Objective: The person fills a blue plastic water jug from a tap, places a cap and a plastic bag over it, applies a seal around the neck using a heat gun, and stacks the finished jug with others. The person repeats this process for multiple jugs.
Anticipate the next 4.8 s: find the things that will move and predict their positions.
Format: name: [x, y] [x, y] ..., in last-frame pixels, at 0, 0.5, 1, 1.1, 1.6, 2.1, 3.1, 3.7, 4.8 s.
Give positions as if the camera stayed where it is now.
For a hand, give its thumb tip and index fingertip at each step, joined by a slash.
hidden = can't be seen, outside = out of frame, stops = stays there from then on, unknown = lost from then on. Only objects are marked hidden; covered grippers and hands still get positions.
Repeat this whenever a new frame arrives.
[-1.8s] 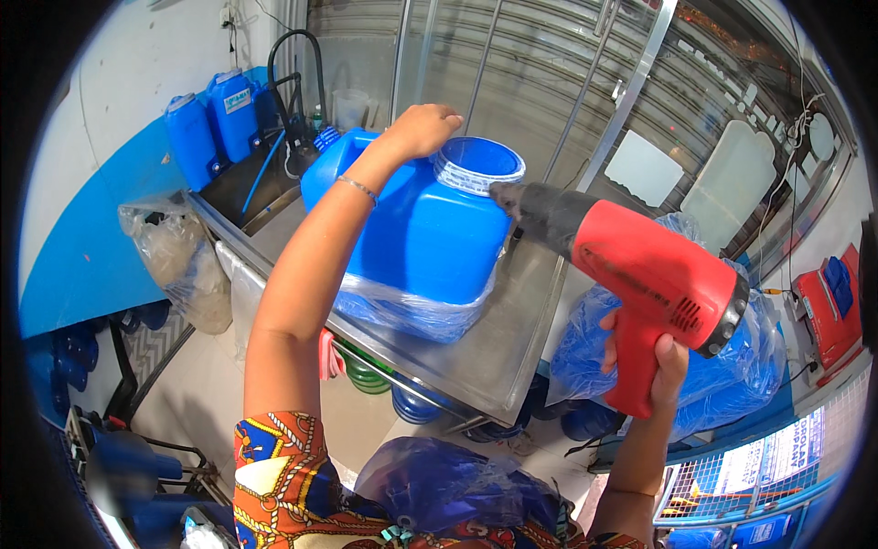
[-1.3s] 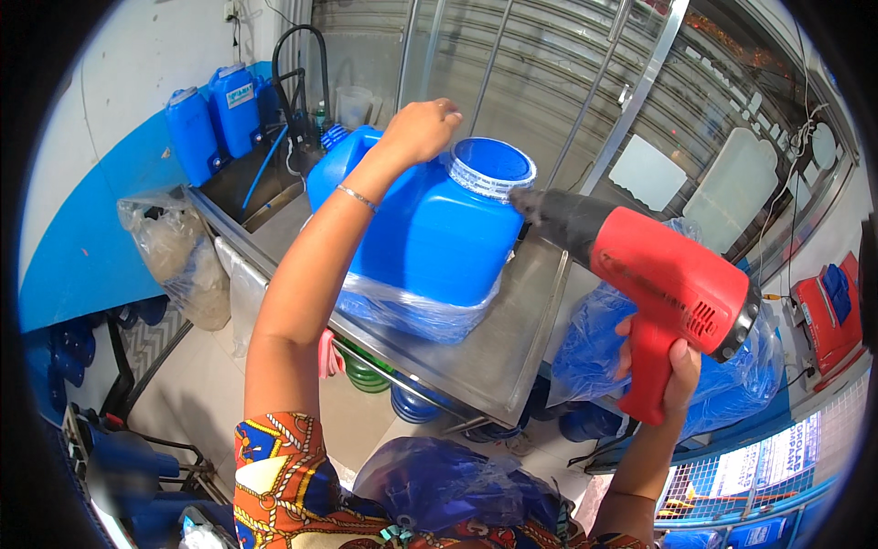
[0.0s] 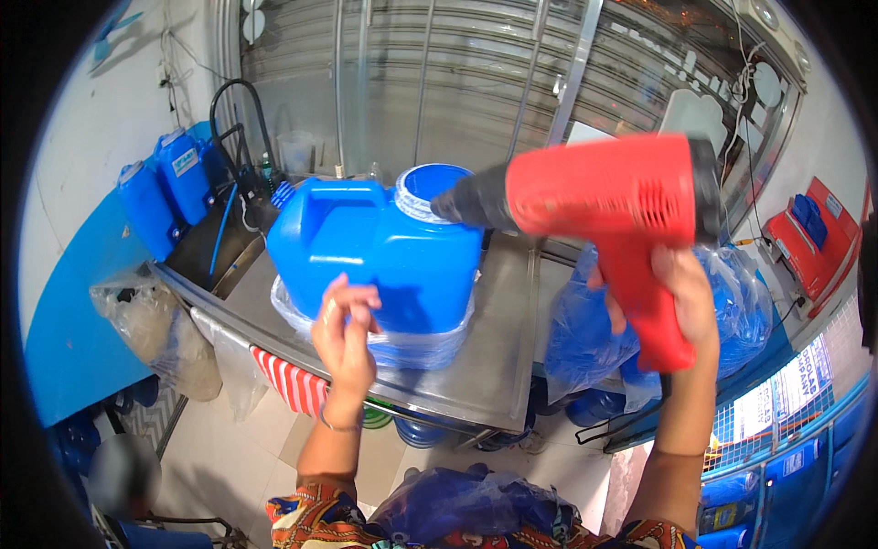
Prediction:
red heat gun: [604, 203] [694, 325] [753, 362] [731, 363] [693, 349] hidden hidden hidden hidden
blue plastic water jug: [381, 264] [381, 264] [381, 264] [381, 264] [381, 264] [381, 264] [375, 266] [370, 253] [357, 258]
left hand: [360, 299]/[374, 291] [615, 407]/[621, 407] [706, 420]/[708, 419] [703, 421]/[706, 419] [690, 416]/[691, 414] [650, 414]/[653, 406] [421, 368]/[431, 355] [283, 228]/[287, 214] [306, 208]/[308, 186]
right hand: [661, 237]/[607, 234] [688, 371]/[682, 350] [742, 381]/[740, 374] [723, 378]/[722, 373] [684, 368]/[692, 352] [712, 373]/[709, 368] [392, 194]/[404, 164] [420, 224]/[422, 181] [434, 222]/[474, 169]

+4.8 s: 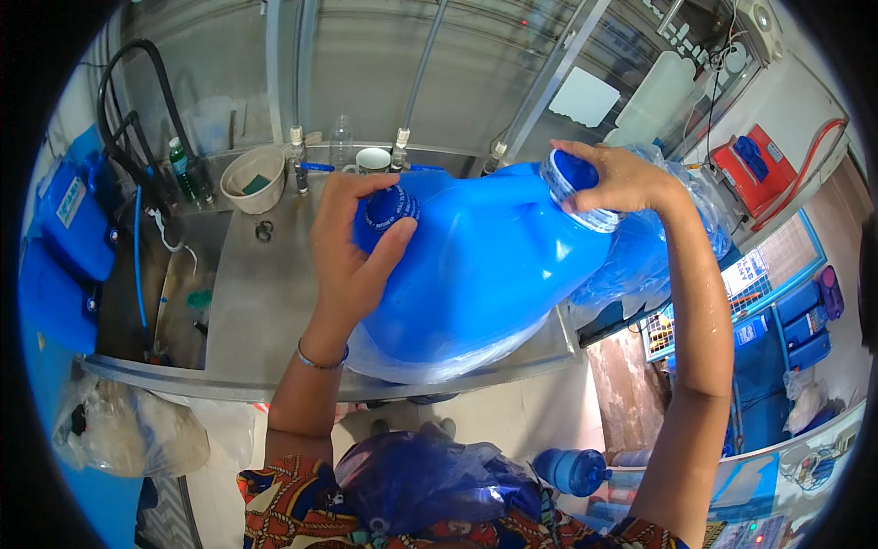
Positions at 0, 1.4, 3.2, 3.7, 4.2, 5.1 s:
blue plastic water jug: [466, 268] [522, 301] [635, 324] stops
clear plastic bag: [446, 360] [486, 398] [478, 282] [549, 239] [540, 235] [541, 252]
left hand: [411, 223]/[392, 182] [406, 344]/[415, 311] [433, 162]/[428, 145] [624, 12]/[615, 13] [608, 46]/outside [633, 23]/[640, 54]
right hand: [569, 213]/[559, 138] [575, 197]/[545, 134] [580, 263]/[586, 246] [696, 115]/[688, 102] [667, 143]/[653, 96] [666, 142]/[649, 119]

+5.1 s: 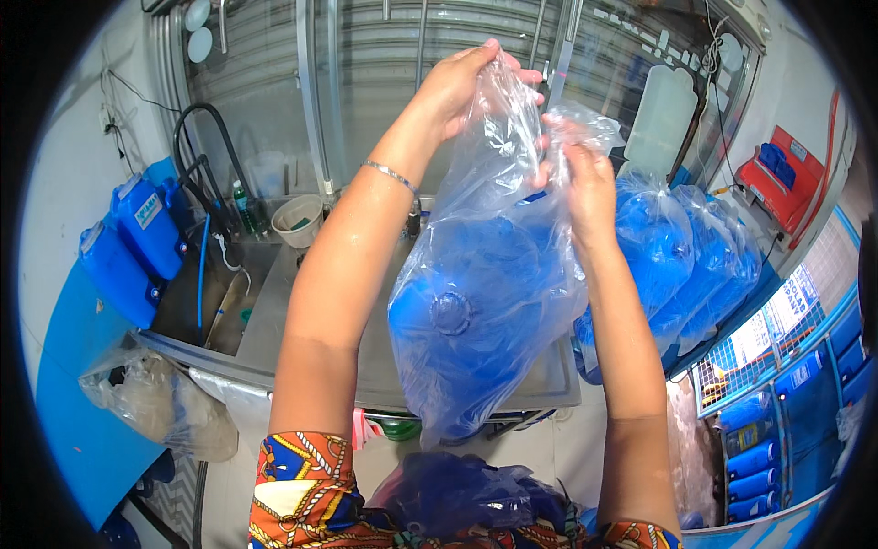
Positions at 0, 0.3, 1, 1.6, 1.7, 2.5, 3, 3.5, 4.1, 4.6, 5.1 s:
blue plastic water jug: [473, 295] [473, 295] [473, 295] [473, 295] [473, 295] [473, 295] [473, 295] [473, 295] [473, 295] [488, 314] [485, 304]
clear plastic bag: [480, 268] [483, 273] [481, 281] [478, 289] [479, 288] [481, 288] [481, 297] [480, 295] [487, 299] [492, 310] [490, 298]
left hand: [499, 43]/[528, 68] [564, 59]/[567, 40] [489, 92]/[486, 118] [509, 115]/[514, 125] [503, 126]/[512, 115] [453, 150]/[476, 153] [559, 179]/[551, 171] [514, 157]/[549, 143] [414, 250]/[417, 221] [394, 347]/[405, 343] [334, 370]/[329, 351]
right hand: [565, 139]/[545, 123] [552, 125]/[531, 120] [591, 167]/[558, 152] [516, 150]/[524, 130] [519, 147]/[524, 146] [602, 203]/[594, 177] [566, 111]/[565, 91] [570, 141]/[557, 132] [578, 190]/[587, 177] [588, 188]/[575, 187] [671, 294]/[662, 294]

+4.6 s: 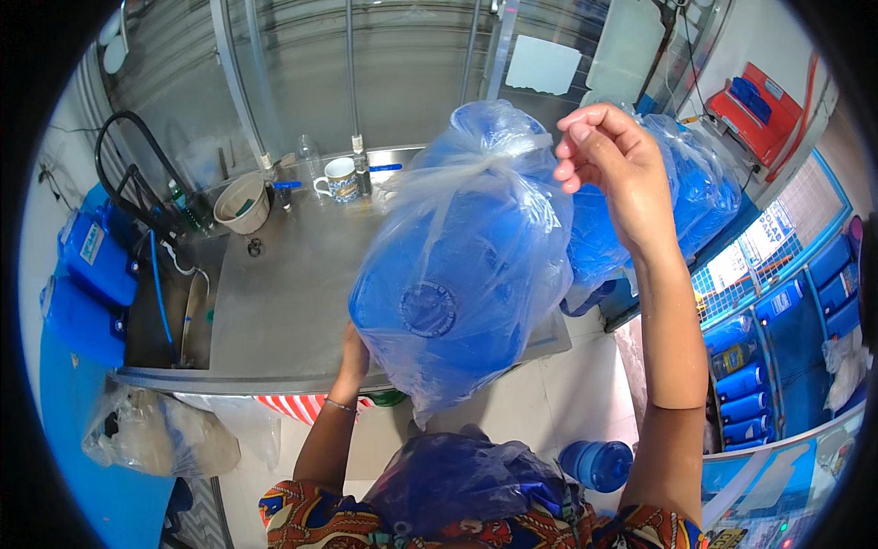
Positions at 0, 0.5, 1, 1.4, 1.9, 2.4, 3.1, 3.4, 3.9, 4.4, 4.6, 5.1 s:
blue water jug in knotted bag: [718, 185] [718, 185] [718, 185] [718, 185] [701, 195] [682, 200] [702, 209] [711, 207] [709, 205] [727, 216] [730, 227] [738, 267]
left hand: [366, 319]/[377, 312] [306, 379]/[295, 359] [647, 351]/[652, 351] [666, 303]/[665, 298] [681, 268]/[678, 258] [671, 252]/[664, 250] [707, 185]/[712, 175] [707, 168]/[716, 160] [706, 180]/[710, 174] [725, 205]/[729, 197] [731, 220]/[732, 214] [742, 274]/[744, 267]
right hand: [575, 125]/[557, 125] [664, 236]/[654, 236] [705, 352]/[695, 335] [738, 239]/[738, 231] [709, 155]/[704, 165] [696, 154]/[690, 163] [704, 182]/[697, 177] [711, 190]/[705, 185] [707, 192]/[703, 188] [725, 216]/[721, 209] [736, 231]/[731, 224] [746, 281]/[744, 279]

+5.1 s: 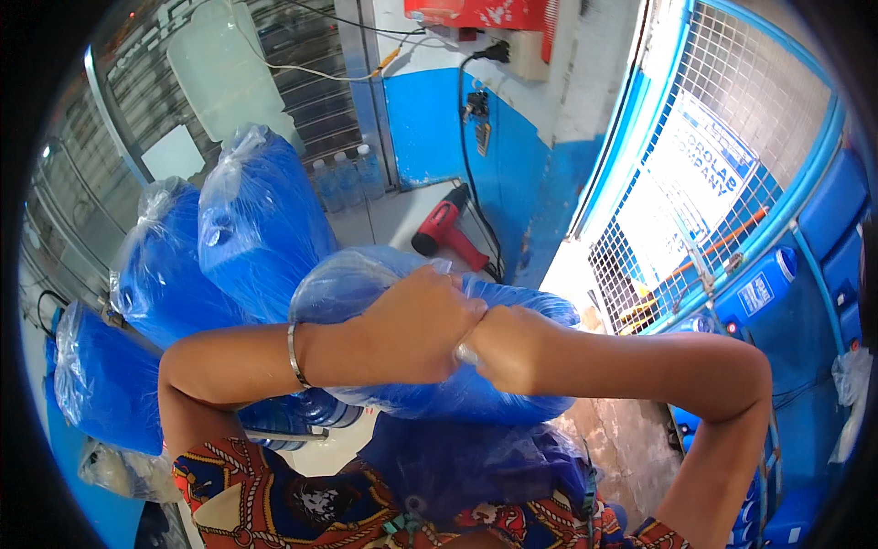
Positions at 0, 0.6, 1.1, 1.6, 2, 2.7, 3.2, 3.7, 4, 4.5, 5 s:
blue water jug in knotted bag: [432, 336] [575, 379] [710, 370] [795, 361] [804, 356] [816, 322] [806, 299] [792, 316] [779, 332] [793, 320] [793, 320]
left hand: [449, 350]/[459, 331] [540, 407]/[541, 401] [655, 402]/[661, 395] [742, 401]/[750, 392] [794, 376]/[799, 366] [773, 357]/[781, 331] [776, 379]/[778, 353] [788, 358]/[791, 335] [765, 357]/[770, 337] [759, 374]/[768, 359] [761, 382]/[767, 358]
right hand: [483, 362]/[476, 356] [543, 420]/[539, 422] [658, 413]/[655, 416] [751, 412]/[747, 414] [801, 388]/[799, 385] [807, 349]/[809, 349] [796, 313]/[798, 312] [804, 309]/[807, 304] [809, 312]/[812, 304] [749, 386]/[738, 386] [762, 351]/[760, 340]

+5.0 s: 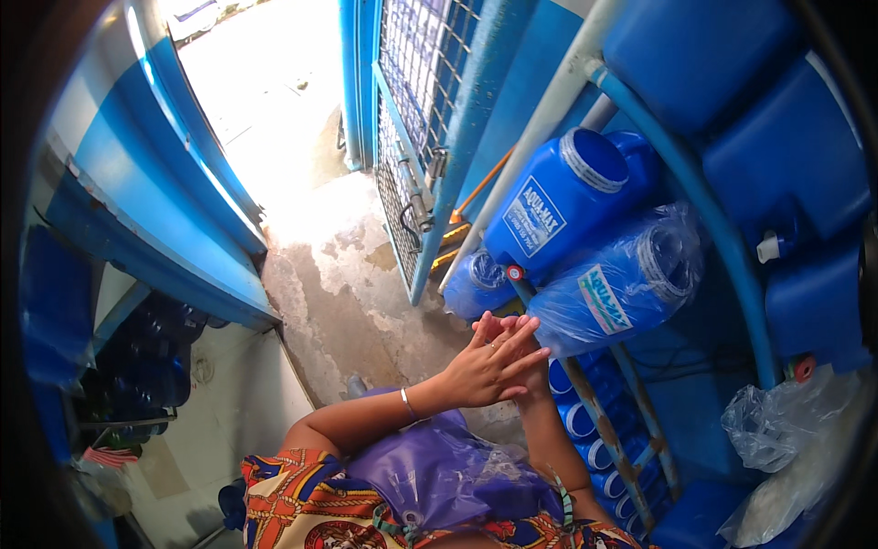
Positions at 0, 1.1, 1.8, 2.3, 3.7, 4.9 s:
blue Aqua-Max water jug: [565, 199] [560, 206] [502, 254] [314, 339] [100, 497] hidden
left hand: [526, 394]/[545, 351] [366, 386]/[373, 356] [420, 283]/[401, 257] [152, 407]/[144, 393] unknown
right hand: [553, 328]/[539, 310] [577, 172]/[609, 147] [520, 227]/[518, 221] [289, 322]/[284, 307] unknown

